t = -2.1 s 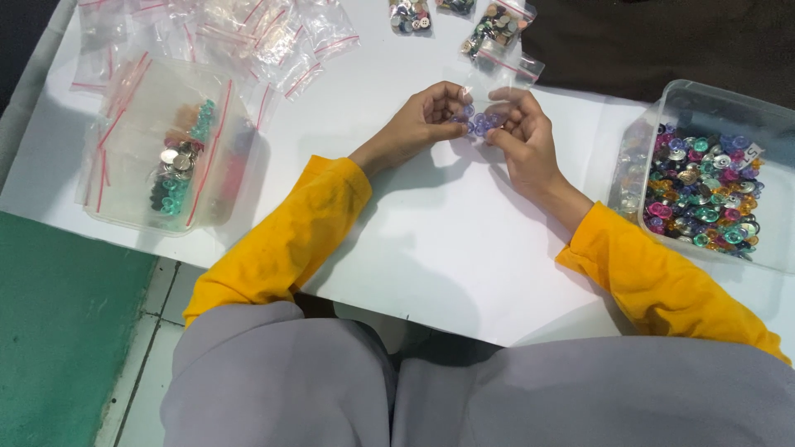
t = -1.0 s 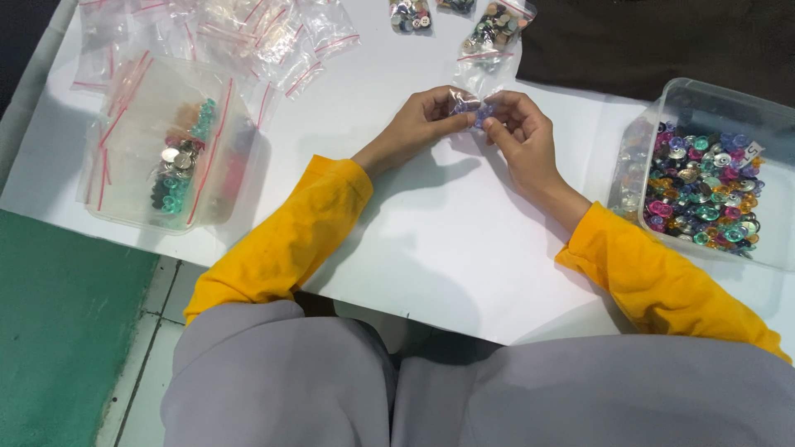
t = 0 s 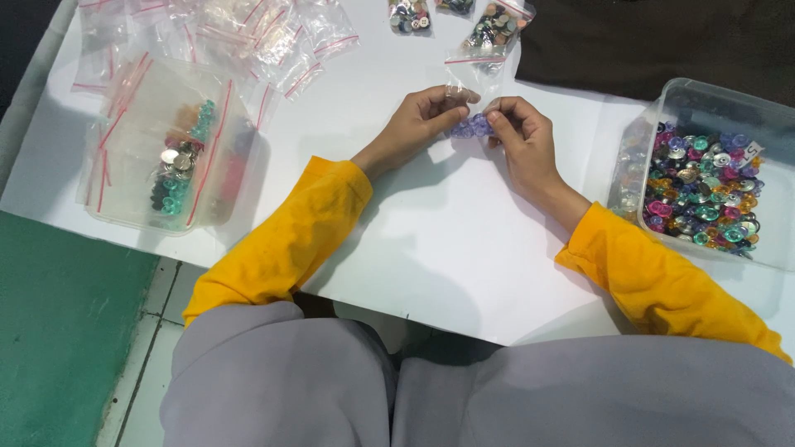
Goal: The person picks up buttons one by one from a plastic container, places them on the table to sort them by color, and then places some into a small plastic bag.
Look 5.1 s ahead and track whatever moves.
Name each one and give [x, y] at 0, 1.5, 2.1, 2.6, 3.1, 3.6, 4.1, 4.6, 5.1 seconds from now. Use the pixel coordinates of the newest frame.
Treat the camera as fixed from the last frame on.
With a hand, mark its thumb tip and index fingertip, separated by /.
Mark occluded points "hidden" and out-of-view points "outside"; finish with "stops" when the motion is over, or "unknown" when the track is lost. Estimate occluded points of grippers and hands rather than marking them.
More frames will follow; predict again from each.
small zip bag of purple buttons: [473, 99] [473, 103] [473, 100] [468, 101] [464, 94] [458, 96] [454, 104] stops
left hand: [469, 113]/[479, 97] [474, 125]/[477, 109] [478, 120]/[476, 107] [477, 115]/[476, 115] [471, 108]/[471, 99] [471, 125]/[470, 105] [472, 125]/[466, 116] [472, 118]/[476, 112] [472, 118]/[471, 106]
right hand: [489, 112]/[486, 113] [477, 133]/[482, 113] [478, 125]/[482, 114] [484, 128]/[486, 110] [480, 129]/[480, 121] [484, 127]/[480, 118] [483, 121]/[478, 112] [475, 128]/[481, 110] [471, 128]/[474, 110]

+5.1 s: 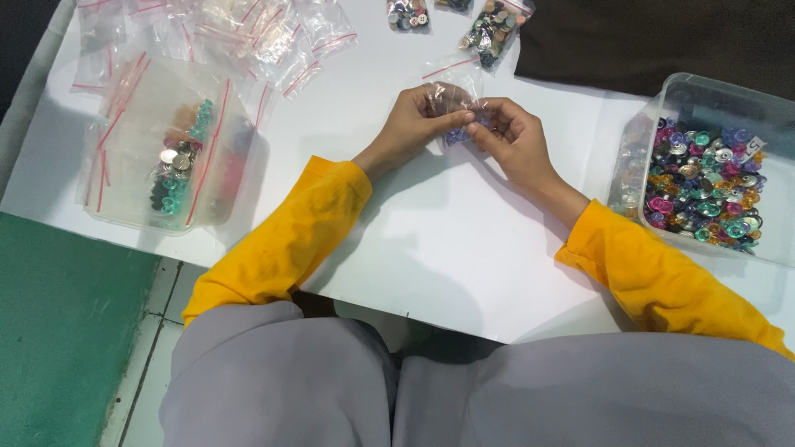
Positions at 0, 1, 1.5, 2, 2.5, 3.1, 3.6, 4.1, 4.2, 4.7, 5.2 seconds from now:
small zip bag of purple buttons: [455, 104] [481, 96] [480, 97] [493, 96] [492, 95] [489, 96] [490, 101] [493, 103] [493, 99] stops
left hand: [472, 116]/[470, 104] [471, 111]/[465, 93] [469, 116]/[470, 112] [472, 119]/[471, 101] [468, 115]/[473, 110] [468, 120]/[468, 110] [478, 140]/[481, 110] [476, 138]/[477, 111] [475, 135]/[476, 110] [476, 129]/[474, 108] [473, 118]/[473, 106]
right hand: [470, 126]/[473, 108] [482, 116]/[478, 115] [487, 109]/[480, 113] [473, 126]/[480, 114] [474, 124]/[485, 116] [492, 110]/[486, 111] [486, 118]/[484, 118] [489, 117]/[485, 115] [494, 112]/[485, 113] [482, 130]/[482, 104] [481, 124]/[480, 107]

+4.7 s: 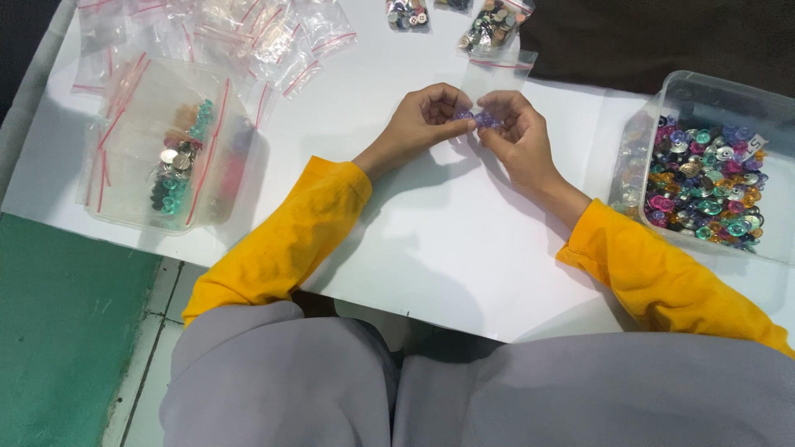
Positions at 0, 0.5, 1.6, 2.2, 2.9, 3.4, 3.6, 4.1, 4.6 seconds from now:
small zip bag of purple buttons: [492, 96] [491, 93] [491, 96] [489, 96] [489, 100] [479, 108] [475, 123] [471, 136] [470, 139]
left hand: [475, 128]/[473, 108] [472, 117]/[473, 106] [473, 136]/[476, 110] [474, 139]/[475, 113] [468, 114]/[467, 117] [464, 124]/[469, 104] [467, 142]/[474, 119] [461, 98]/[463, 112] [459, 98]/[450, 116]
right hand: [481, 129]/[481, 103] [480, 123]/[479, 107] [481, 126]/[482, 102] [485, 109]/[482, 114] [491, 104]/[483, 114] [487, 115]/[482, 117] [506, 99]/[491, 108] [503, 100]/[487, 114] [499, 102]/[485, 119]

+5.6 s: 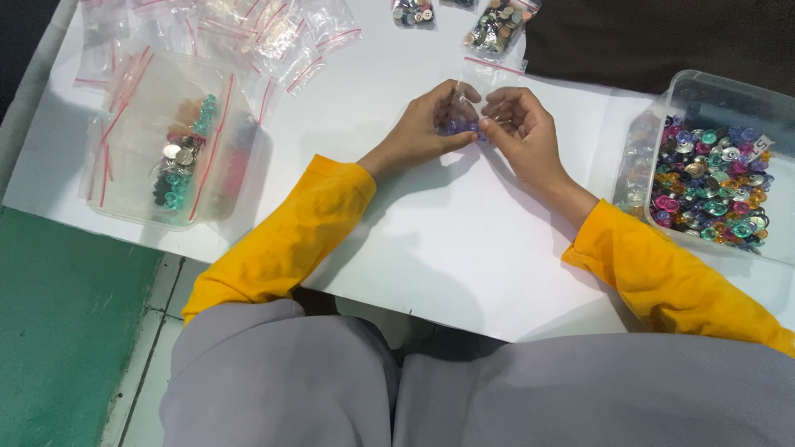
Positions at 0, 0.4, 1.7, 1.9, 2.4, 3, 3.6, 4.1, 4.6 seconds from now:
small zip bag of purple buttons: [478, 102] [481, 102] [478, 107] [456, 109] [210, 51] [155, 135] [172, 145] [160, 149] [181, 147]
left hand: [477, 136]/[477, 105] [480, 137]/[474, 108] [464, 120]/[466, 110] [443, 129]/[444, 118] [188, 60]/[171, 44] [144, 160]/[123, 165] [127, 153]/[127, 148] [125, 154]/[134, 174] [159, 133]/[105, 122]
right hand: [482, 121]/[490, 100] [484, 122]/[487, 104] [479, 122]/[483, 106] [457, 125]/[459, 111] [230, 44]/[229, 38] [187, 116]/[172, 118] [187, 116]/[175, 115] [186, 132]/[148, 110] [186, 139]/[155, 113]

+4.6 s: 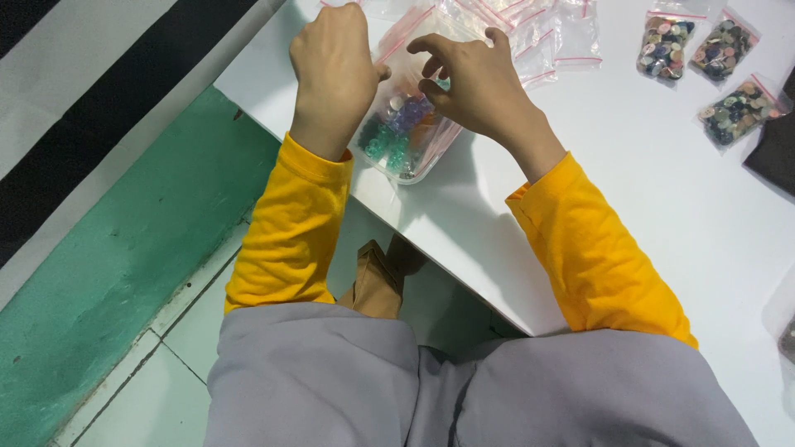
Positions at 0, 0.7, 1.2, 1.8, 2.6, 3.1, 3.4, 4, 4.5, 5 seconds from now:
left hand: [388, 70]/[355, 42] [516, 152]/[526, 148] [561, 176]/[563, 161] [723, 259]/[741, 246] outside outside outside outside outside outside
right hand: [424, 87]/[413, 53] [533, 129]/[531, 85] [577, 188]/[579, 163] [732, 281]/[756, 265] outside outside outside outside outside outside

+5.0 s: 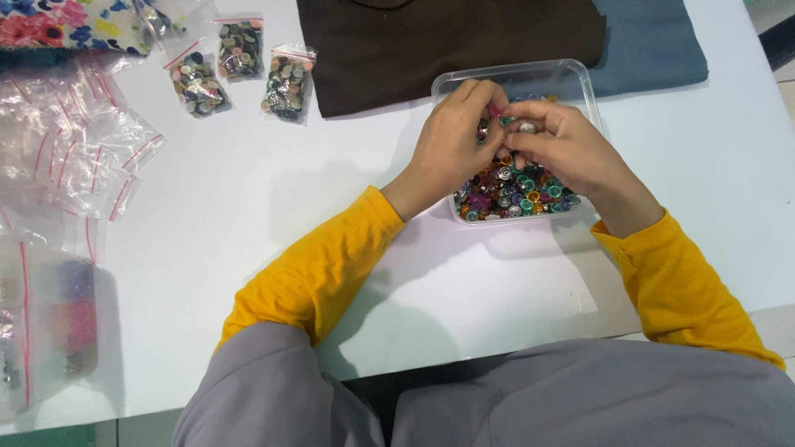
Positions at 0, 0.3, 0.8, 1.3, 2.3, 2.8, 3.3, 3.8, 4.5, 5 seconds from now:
dark metallic button: [525, 128] [521, 122] [506, 100] [500, 100] [503, 103] [482, 98] [461, 93] [439, 88] [324, 189] [331, 182]
small black button: hidden hidden hidden hidden hidden hidden hidden [478, 104] [344, 180] [363, 177]
left hand: [493, 123]/[499, 112] [509, 129]/[512, 110] [499, 104]/[510, 91] [493, 107]/[507, 89] [497, 112]/[507, 97] [493, 116]/[504, 102] [494, 116]/[504, 106] [441, 99]/[443, 86] [328, 197]/[326, 186] [334, 191]/[326, 185]
right hand: [509, 141]/[493, 119] [520, 124]/[498, 107] [508, 138]/[504, 118] [524, 128]/[503, 121] [508, 135]/[493, 139] [501, 134]/[495, 130] [507, 129]/[512, 136] [476, 109]/[478, 97] [343, 189]/[340, 178] [360, 182]/[359, 172]

